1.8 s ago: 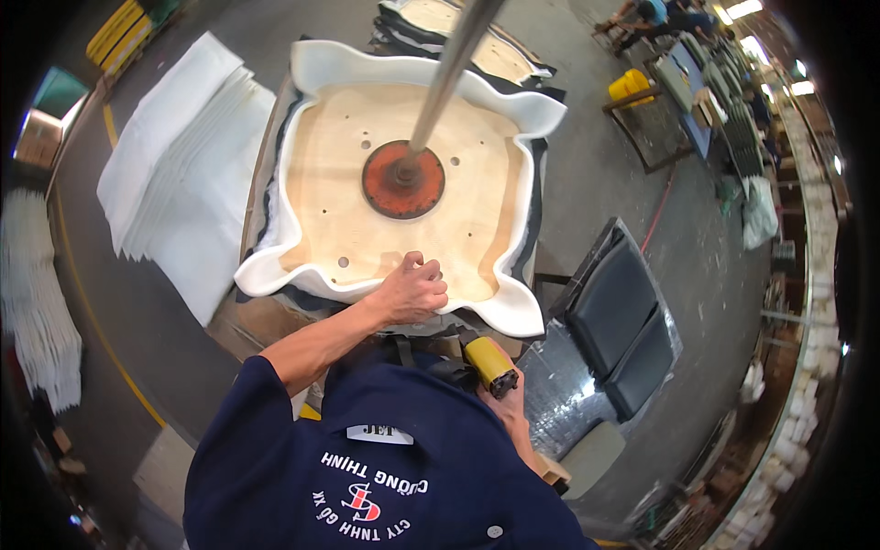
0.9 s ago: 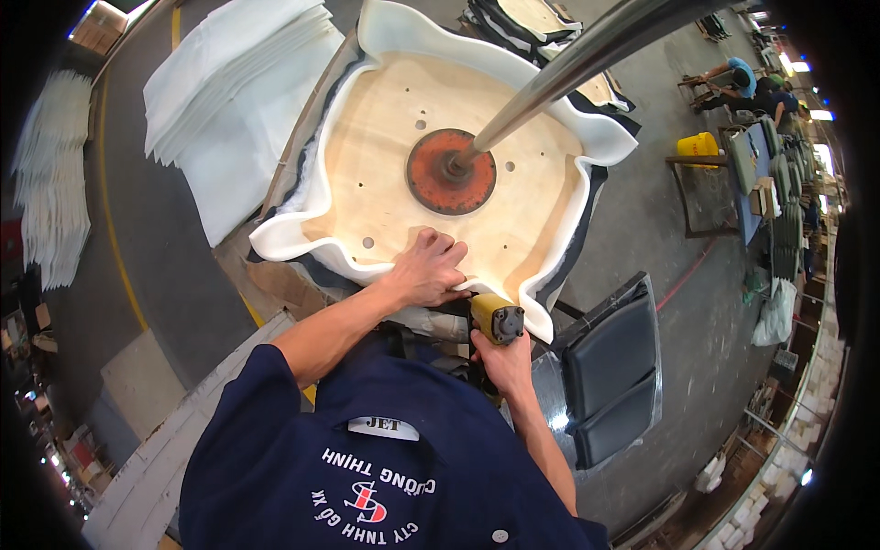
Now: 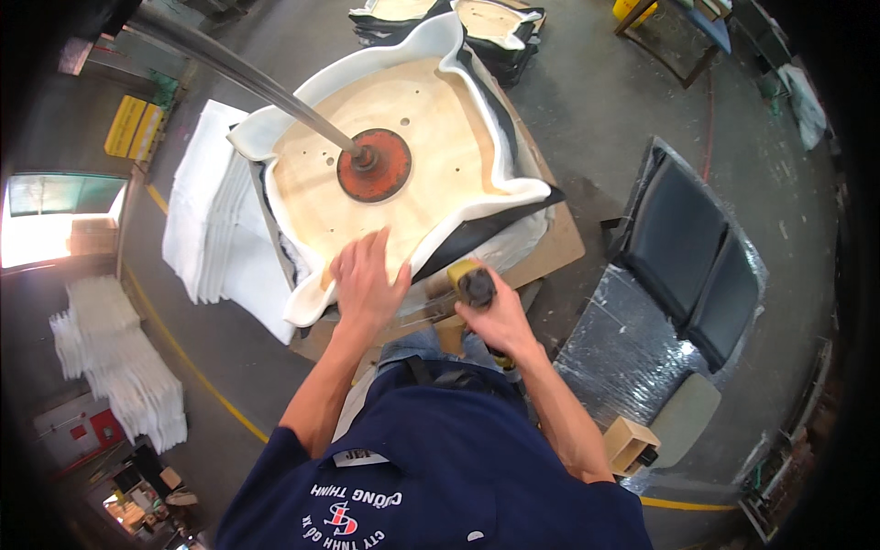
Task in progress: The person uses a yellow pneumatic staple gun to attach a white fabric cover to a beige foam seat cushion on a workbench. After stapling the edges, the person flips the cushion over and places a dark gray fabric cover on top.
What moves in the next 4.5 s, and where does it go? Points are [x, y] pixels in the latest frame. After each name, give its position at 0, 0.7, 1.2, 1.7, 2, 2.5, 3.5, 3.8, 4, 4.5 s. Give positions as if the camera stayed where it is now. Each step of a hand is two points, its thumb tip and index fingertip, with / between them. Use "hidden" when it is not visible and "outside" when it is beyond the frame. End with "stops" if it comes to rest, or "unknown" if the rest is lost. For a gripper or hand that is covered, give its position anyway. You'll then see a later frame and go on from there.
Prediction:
yellow pneumatic staple gun: [472, 285] [477, 295] [461, 333] [453, 306] [447, 296] [458, 288] [517, 285] [505, 254] stops
left hand: [405, 269]/[384, 230] [405, 289]/[392, 269] [408, 295]/[399, 287] [419, 274]/[407, 272] [418, 276]/[409, 275] [416, 264]/[403, 259] [468, 263]/[442, 247] [464, 248]/[449, 247] stops
right hand: [462, 303]/[470, 261] [463, 306]/[487, 267] [441, 340]/[466, 307] [430, 319]/[450, 286] [423, 307]/[435, 289] [436, 298]/[444, 288] [500, 308]/[502, 270] [491, 278]/[486, 253] stops

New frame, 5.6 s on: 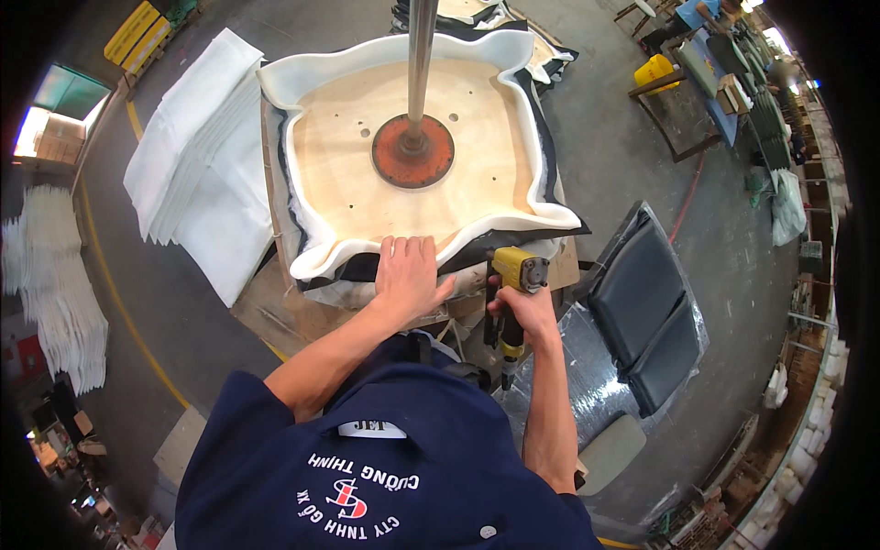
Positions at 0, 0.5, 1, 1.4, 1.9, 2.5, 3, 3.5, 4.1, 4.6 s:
yellow pneumatic staple gun: [516, 274] [507, 266] [503, 253] [497, 264] [512, 279] [500, 265] [494, 259] [500, 272] [495, 263] [487, 254]
plywood seat with foam and black cover: [413, 158] [392, 143] [377, 145] [374, 144] [386, 148] [370, 137] [365, 136] [360, 150] [362, 143] [355, 143]
left hand: [451, 278]/[431, 249] [466, 257]/[448, 248] [466, 245]/[449, 244] [466, 250]/[448, 251] [455, 275]/[438, 251] [462, 254]/[447, 247] [459, 242]/[441, 243] [466, 248]/[446, 246] [455, 249]/[438, 246] [452, 243]/[434, 246]
right hand: [500, 291]/[504, 258] [492, 292]/[498, 244] [490, 275]/[491, 233] [483, 289]/[486, 243] [495, 299]/[507, 252] [484, 290]/[489, 240] [480, 283]/[484, 235] [484, 290]/[494, 242] [481, 289]/[485, 238] [473, 275]/[478, 231]

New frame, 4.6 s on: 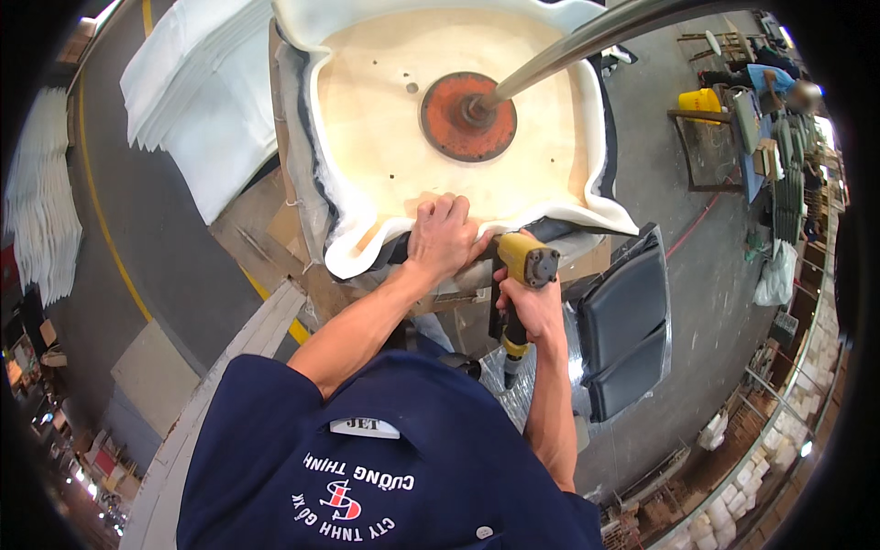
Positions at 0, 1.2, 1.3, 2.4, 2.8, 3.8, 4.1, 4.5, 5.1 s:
yellow pneumatic staple gun: [524, 264] [493, 385] [490, 390] [482, 532] [449, 519] [454, 502] [453, 501] [453, 496] [487, 486]
plywood seat with foam and black cover: [457, 126] [472, 128] [475, 130] [466, 138] stops
strip of staples: hidden hidden hidden hidden hidden hidden [492, 433] [512, 454] [493, 395]
left hand: [488, 236]/[467, 232] [467, 252]/[457, 234] [467, 252]/[457, 235] [492, 492]/[468, 489] [457, 513]/[444, 505] [486, 420]/[488, 412] [493, 434]/[495, 428] [511, 456]/[511, 448] [502, 399]/[500, 388]
right hand: [505, 283]/[520, 235] [472, 387]/[507, 364] [467, 391]/[503, 370] [467, 534]/[501, 528] [437, 521]/[459, 524] [448, 507]/[460, 497] [448, 504]/[460, 496] [446, 500]/[459, 493] [480, 489]/[498, 484]

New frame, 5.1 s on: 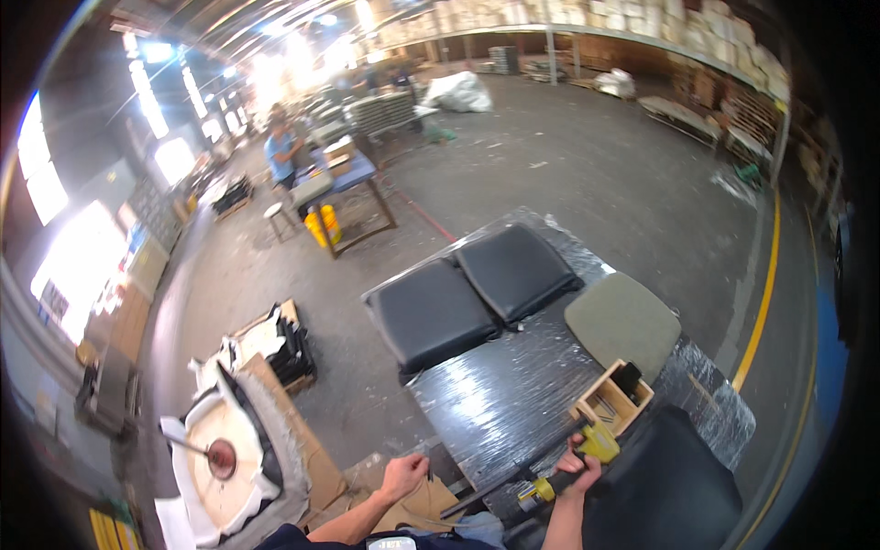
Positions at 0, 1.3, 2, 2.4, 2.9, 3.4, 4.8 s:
yellow pneumatic staple gun: [584, 451] [250, 469] [254, 471] [291, 476] [272, 478] [306, 479] [296, 473]
strip of staples: [428, 470] [209, 485] hidden hidden hidden hidden hidden
left hand: [429, 461]/[427, 461] [216, 489]/[223, 485] [224, 485]/[220, 475] [219, 515]/[240, 507] [214, 516]/[229, 486] [263, 510]/[250, 501] [283, 488]/[273, 488]
right hand: [589, 459]/[584, 433] [269, 488]/[231, 429] [274, 489]/[235, 434] [298, 474]/[280, 445] [282, 483]/[261, 465] [303, 503]/[300, 453] [295, 489]/[290, 464]

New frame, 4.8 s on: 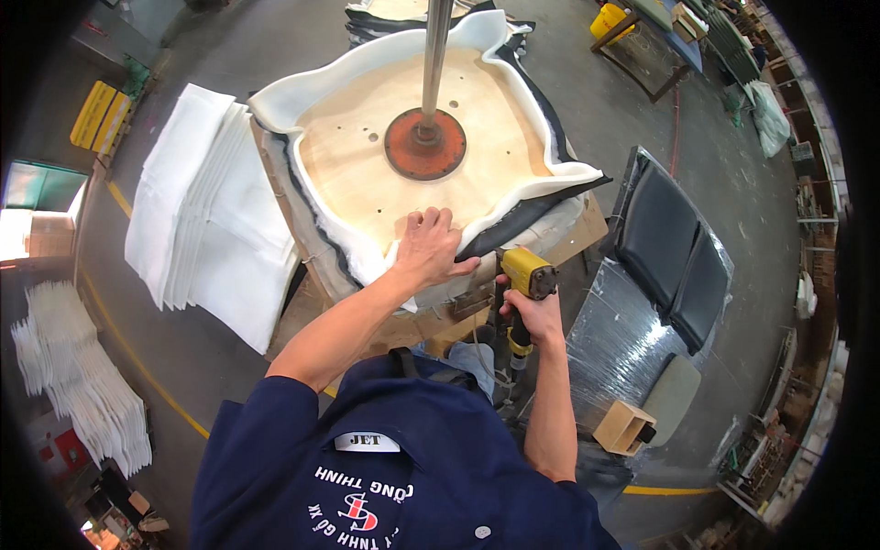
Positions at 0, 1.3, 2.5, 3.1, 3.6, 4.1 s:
yellow pneumatic staple gun: [524, 278] [516, 251] [518, 258] [505, 250] [516, 255] [522, 263]
left hand: [471, 259]/[450, 240] [478, 236]/[459, 239] [474, 245]/[456, 241] [475, 240]/[457, 243] [468, 247]/[451, 242] [469, 250]/[453, 243]
right hand: [507, 295]/[518, 252] [503, 276]/[504, 229] [502, 282]/[507, 231] [493, 272]/[495, 228] [499, 281]/[502, 231] [504, 290]/[509, 239]

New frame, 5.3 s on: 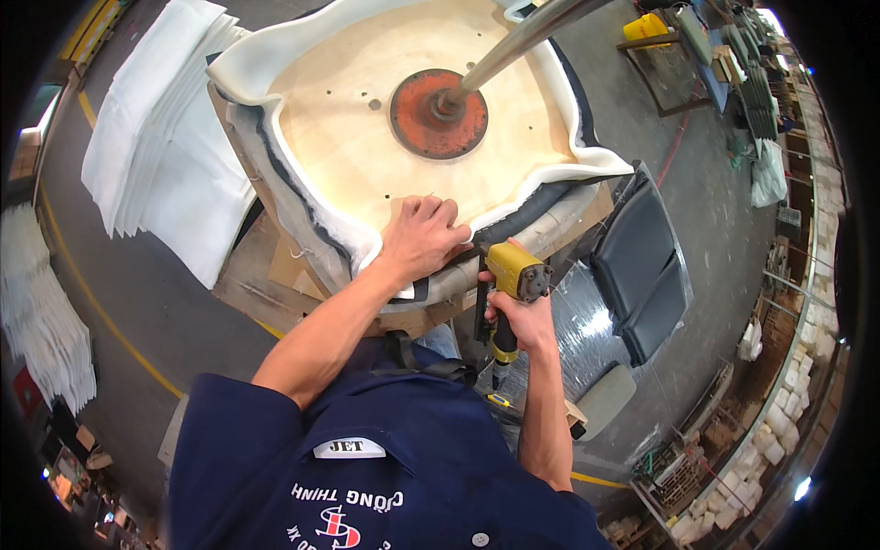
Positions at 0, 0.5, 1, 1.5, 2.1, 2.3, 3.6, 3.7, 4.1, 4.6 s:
yellow pneumatic staple gun: [514, 276] [509, 271] [504, 271] [513, 268] [492, 266] [503, 269] [501, 263] [503, 273] [498, 267] [493, 268]
left hand: [463, 250]/[457, 238] [464, 246]/[456, 239] [468, 237]/[453, 226] [465, 243]/[456, 208] [461, 249]/[461, 196] [459, 252]/[461, 196] [459, 253]/[464, 195] [458, 253]/[463, 192] [459, 250]/[466, 194] [456, 252]/[468, 199]
right hand: [491, 298]/[508, 243] [487, 295]/[498, 238] [485, 295]/[496, 237] [489, 292]/[504, 238] [475, 286]/[487, 234] [479, 293]/[492, 235] [478, 289]/[495, 238] [481, 296]/[497, 242] [477, 293]/[491, 236] [471, 285]/[482, 233]

